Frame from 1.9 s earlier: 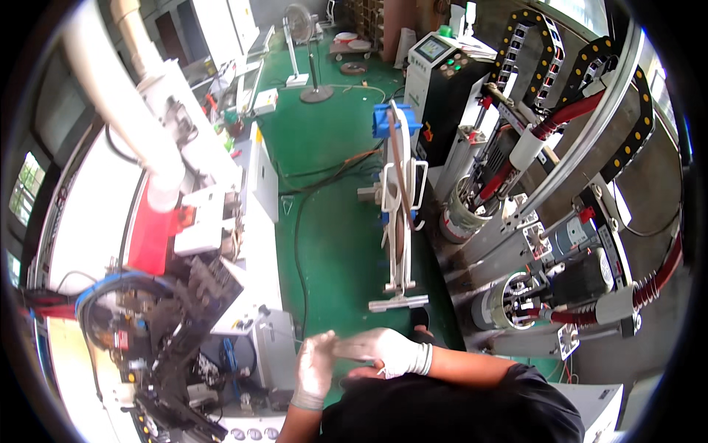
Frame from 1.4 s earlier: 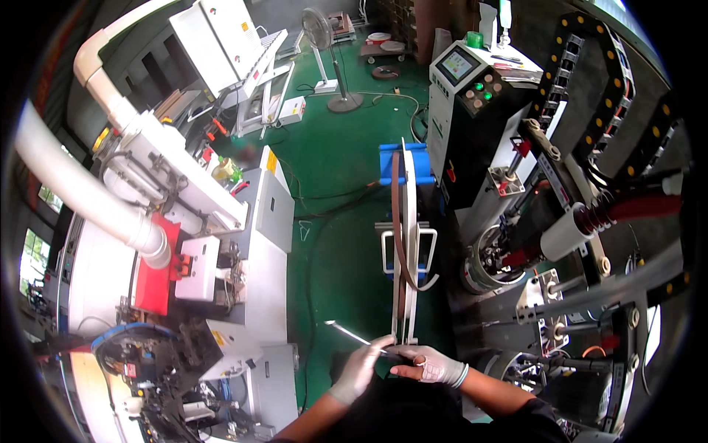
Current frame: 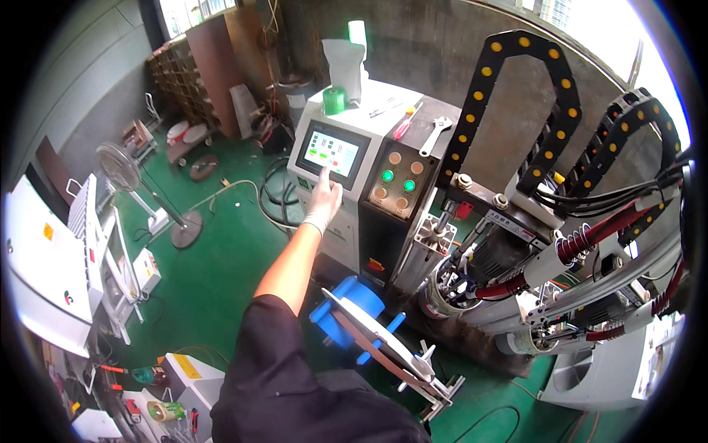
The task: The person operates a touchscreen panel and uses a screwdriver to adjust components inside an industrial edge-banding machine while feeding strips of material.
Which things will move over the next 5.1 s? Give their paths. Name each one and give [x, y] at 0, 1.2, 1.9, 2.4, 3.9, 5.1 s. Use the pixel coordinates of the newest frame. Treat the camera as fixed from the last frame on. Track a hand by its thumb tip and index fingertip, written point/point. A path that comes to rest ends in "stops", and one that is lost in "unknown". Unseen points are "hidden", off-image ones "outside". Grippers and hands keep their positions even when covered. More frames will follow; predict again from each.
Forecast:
left hand: [336, 186]/[324, 165] outside outside unknown

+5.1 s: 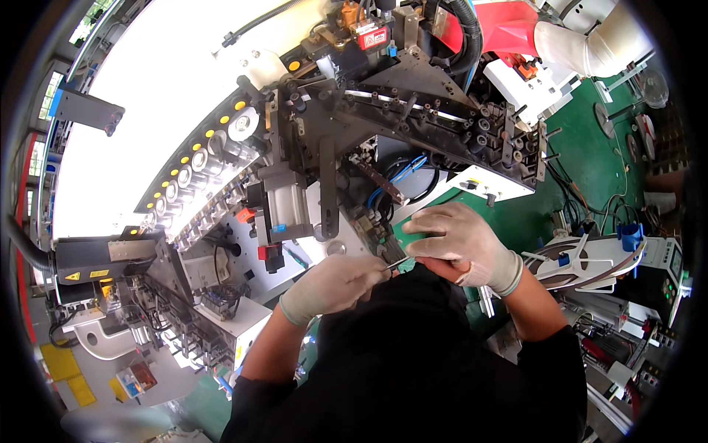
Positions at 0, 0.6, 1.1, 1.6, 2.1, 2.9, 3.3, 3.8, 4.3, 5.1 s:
screwdriver with black and teal handle: [389, 267] [390, 307] [385, 269] [380, 234] [341, 207] [427, 227] [429, 223] [418, 216] [387, 97] [372, 80]
left hand: [376, 276]/[382, 278] [374, 312]/[382, 316] [341, 243]/[348, 231] [394, 236]/[397, 224] [366, 212]/[374, 220] [368, 189]/[379, 194] [363, 166]/[371, 169] [384, 211]/[390, 227] [318, 201]/[320, 196] [319, 202]/[319, 189]
right hand: [426, 260]/[416, 250] [438, 303]/[434, 302] [505, 208]/[444, 205] [468, 227]/[404, 237] [444, 229]/[400, 244] [434, 241]/[426, 246] [435, 235]/[428, 239] [425, 227]/[420, 222] [416, 117]/[404, 102] [393, 89]/[384, 82]

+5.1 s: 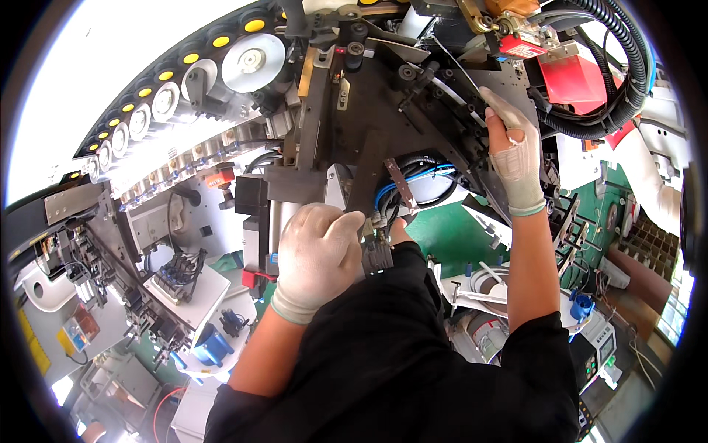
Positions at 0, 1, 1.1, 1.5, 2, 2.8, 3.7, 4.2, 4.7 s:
screwdriver with black and teal handle: [470, 80] [478, 80] [476, 83] [482, 77] [488, 76] [486, 71] [472, 84] [463, 84] [458, 80]
right hand: [491, 111]/[483, 91] [496, 106]/[489, 92] [495, 106]/[487, 92] [503, 108]/[497, 91] [511, 104]/[502, 88] [509, 99]/[503, 83] [494, 105]/[484, 94] [482, 112]/[472, 98] [482, 121]/[471, 103]

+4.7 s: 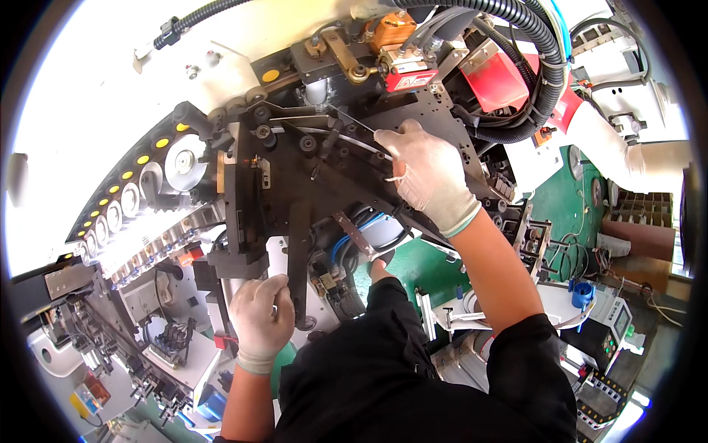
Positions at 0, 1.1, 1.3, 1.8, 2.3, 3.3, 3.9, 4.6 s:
screwdriver with black and teal handle: [368, 128] [367, 130] [362, 134] [372, 131] [389, 135] [438, 241] [380, 143] [366, 135]
left hand: [281, 290]/[282, 281] [276, 293]/[280, 283] [275, 294]/[281, 287] [273, 300]/[279, 292] [270, 298]/[275, 289] [284, 300]/[285, 294] [300, 316]/[296, 314] [282, 313]/[274, 314]
right hand: [401, 161]/[386, 147] [396, 154]/[382, 141] [391, 156]/[377, 147] [399, 148]/[385, 138] [420, 154]/[405, 145] [446, 284]/[445, 254] [404, 159]/[395, 142] [390, 154]/[380, 134]

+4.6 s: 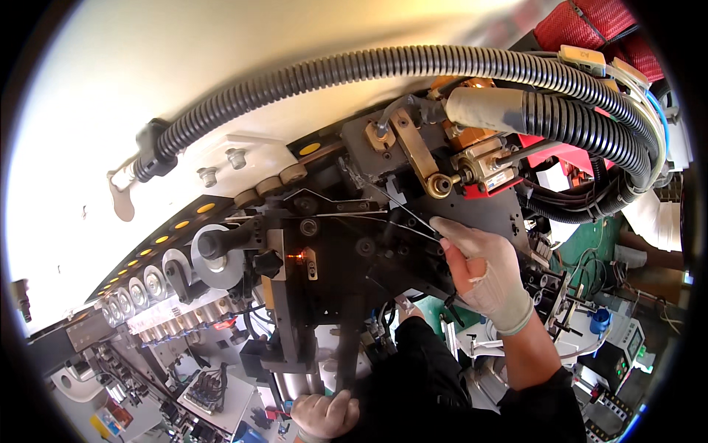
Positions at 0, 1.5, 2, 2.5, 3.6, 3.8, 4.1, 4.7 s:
screwdriver with black and teal handle: [424, 223] [417, 217] [426, 222] [475, 311] [440, 239] hidden hidden hidden
thin screwdriver with black and teal handle: hidden hidden hidden hidden [268, 327] [268, 327] [263, 313] [259, 334]
large screwdriver with black and teal handle: hidden hidden hidden hidden hidden [280, 335] [280, 335] [274, 318]
left hand: [329, 382]/[321, 384] [343, 401]/[343, 395] [350, 394]/[347, 390] [345, 380]/[341, 379] [313, 391]/[306, 383] [292, 356]/[289, 351] [288, 315]/[286, 314] [308, 314]/[309, 310]
right hand: [449, 246]/[439, 223] [458, 259]/[436, 225] [456, 246]/[442, 225] [485, 345]/[481, 324] [443, 241]/[440, 234] [445, 271]/[445, 261] [432, 364]/[431, 351] [407, 380]/[413, 361]

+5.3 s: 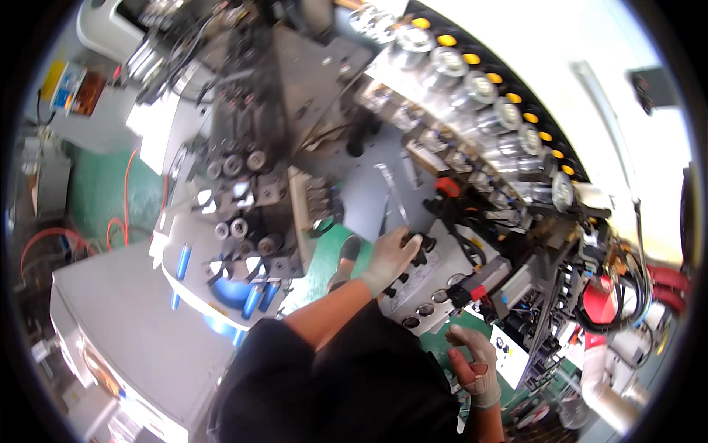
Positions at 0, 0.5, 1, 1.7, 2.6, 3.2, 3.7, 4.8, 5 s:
large screwdriver with black and teal handle: [403, 215] [578, 284] [635, 243] [614, 212] [608, 214] [611, 218] stops
left hand: [419, 239]/[411, 246] [525, 300]/[525, 305] [506, 330]/[509, 315] [513, 326]/[512, 315] [512, 329]/[516, 313] stops
right hand: [451, 351]/[455, 327] [516, 322]/[545, 297] [633, 257]/[638, 250] [610, 218]/[616, 214] [607, 225]/[607, 214] [604, 222]/[606, 224] [609, 221]/[611, 222] stops

